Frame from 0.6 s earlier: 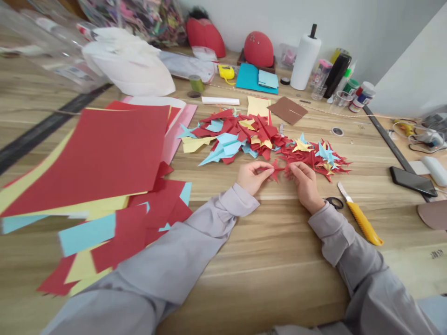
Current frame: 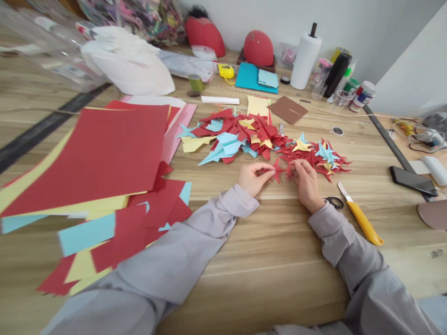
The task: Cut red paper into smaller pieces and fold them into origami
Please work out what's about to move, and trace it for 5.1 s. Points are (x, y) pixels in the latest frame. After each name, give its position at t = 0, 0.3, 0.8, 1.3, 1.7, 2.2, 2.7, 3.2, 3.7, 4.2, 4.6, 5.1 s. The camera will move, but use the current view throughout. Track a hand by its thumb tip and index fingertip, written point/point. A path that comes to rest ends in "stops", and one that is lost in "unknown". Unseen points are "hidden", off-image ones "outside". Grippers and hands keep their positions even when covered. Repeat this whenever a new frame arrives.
small red origami star: (277, 170) (276, 170) (276, 171) (276, 172) (277, 171) (313, 163) hidden hidden hidden hidden hidden hidden
large red paper sheet: (103, 155) (103, 155) (103, 155) (103, 155) (103, 155) (103, 155) (103, 155) (103, 155) (103, 155) (94, 143) stops
left hand: (278, 172)/(275, 171) (276, 168)/(273, 168) (277, 172)/(275, 170) (273, 171)/(277, 171) (270, 166)/(274, 164) (268, 162)/(266, 162) (268, 165)/(267, 164) (271, 167)/(271, 168) (231, 174)/(236, 168) (154, 181)/(149, 167) (125, 174)/(137, 179) (124, 183)/(124, 181)
right hand: (295, 161)/(292, 167) (285, 170)/(286, 174) (286, 171)/(287, 166) (282, 174)/(278, 174) (285, 175)/(280, 176) (308, 166)/(307, 166) (325, 157)/(326, 158) (276, 193)/(280, 203) stops

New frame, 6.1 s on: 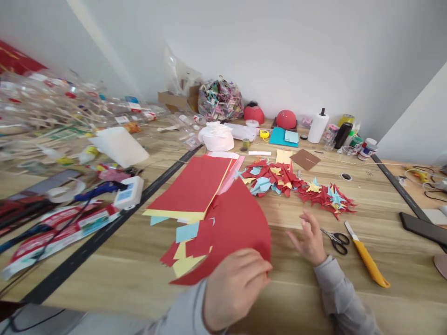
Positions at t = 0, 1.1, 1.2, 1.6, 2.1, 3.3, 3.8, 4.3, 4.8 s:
large red paper sheet: (236, 228) (275, 233) (273, 233) (280, 231) (283, 218) (285, 222) (284, 216) (282, 216) (280, 218)
left hand: (270, 277)/(281, 283) (240, 254)/(248, 257) (248, 250)/(253, 254) (249, 249)/(249, 242) (254, 236)/(254, 242) (252, 239)/(249, 242) (252, 237)/(255, 224) (281, 252)/(282, 230) (282, 260)/(283, 235)
right hand: (291, 232)/(292, 222) (305, 258)/(295, 246) (303, 264)/(295, 250) (306, 262)/(301, 256) (305, 249)/(303, 254) (306, 249)/(311, 240) (306, 247)/(310, 237) (307, 243)/(309, 236) (307, 243)/(309, 236)

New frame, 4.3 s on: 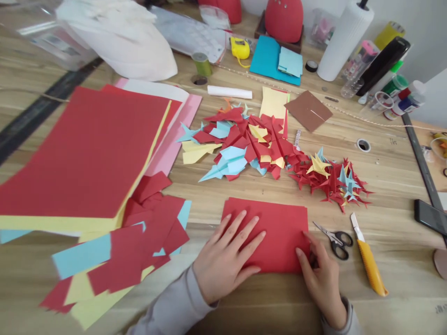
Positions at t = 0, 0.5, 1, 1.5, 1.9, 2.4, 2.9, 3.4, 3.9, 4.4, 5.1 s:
left hand: (263, 267)/(266, 233) (263, 277)/(268, 239) stops

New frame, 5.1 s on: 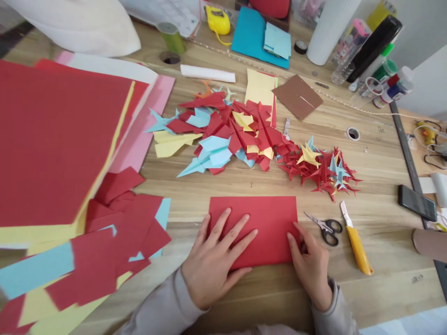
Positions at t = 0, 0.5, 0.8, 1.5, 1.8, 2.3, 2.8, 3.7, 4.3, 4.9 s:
left hand: (255, 266)/(257, 231) (256, 267)/(258, 230) (256, 266)/(257, 230) (257, 267)/(259, 230) (257, 267)/(259, 230) (257, 266)/(258, 230) (257, 266)/(258, 230) (258, 266)/(258, 229) (250, 250)/(259, 227) (248, 245)/(258, 223)
right hand: (292, 234)/(292, 225) (297, 235)/(294, 225) (297, 235)/(294, 225) (297, 235)/(296, 225) (296, 235)/(297, 224) (296, 235)/(295, 225) (297, 234)/(295, 224) (293, 233)/(294, 219) (288, 230)/(292, 216) (277, 229)/(287, 218)

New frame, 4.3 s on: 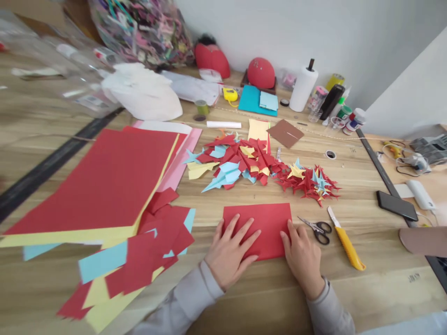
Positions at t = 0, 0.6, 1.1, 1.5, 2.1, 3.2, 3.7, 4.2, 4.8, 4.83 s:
left hand: (255, 253)/(261, 231) (252, 250)/(260, 230) (254, 252)/(260, 229) (254, 258)/(261, 228) (220, 257)/(252, 231) (262, 235)/(268, 228) (267, 250)/(277, 245) (268, 257)/(282, 252) (271, 268)/(285, 257) (271, 269)/(286, 257)
right hand: (286, 233)/(288, 222) (276, 232)/(284, 224) (277, 231)/(283, 228) (276, 232)/(283, 227) (277, 233)/(282, 227) (276, 234)/(281, 228) (282, 231)/(280, 229) stops

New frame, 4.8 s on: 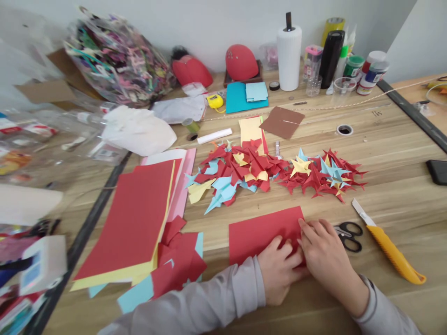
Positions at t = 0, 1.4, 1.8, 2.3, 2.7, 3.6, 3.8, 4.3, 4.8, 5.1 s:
large red paper sheet: (267, 244) (269, 245) (271, 245) (269, 245) (269, 244) (268, 226) (272, 228) (283, 234) stops
left hand: (295, 283)/(310, 268) (304, 298)/(314, 269) (305, 310)/(317, 271) (307, 311)/(317, 269) (306, 313)/(316, 270) (278, 303)/(281, 271) (273, 303)/(273, 271) (296, 326)/(271, 263) (294, 291)/(267, 244) (289, 279)/(266, 239)
right hand: (300, 239)/(297, 238) (302, 238)/(298, 235) (300, 238)/(300, 234) (297, 236)/(296, 230) (296, 236)/(297, 232) (283, 276)/(278, 267) (282, 294)/(274, 275) (281, 303)/(269, 279) (279, 296)/(274, 281) (274, 301)/(273, 283)

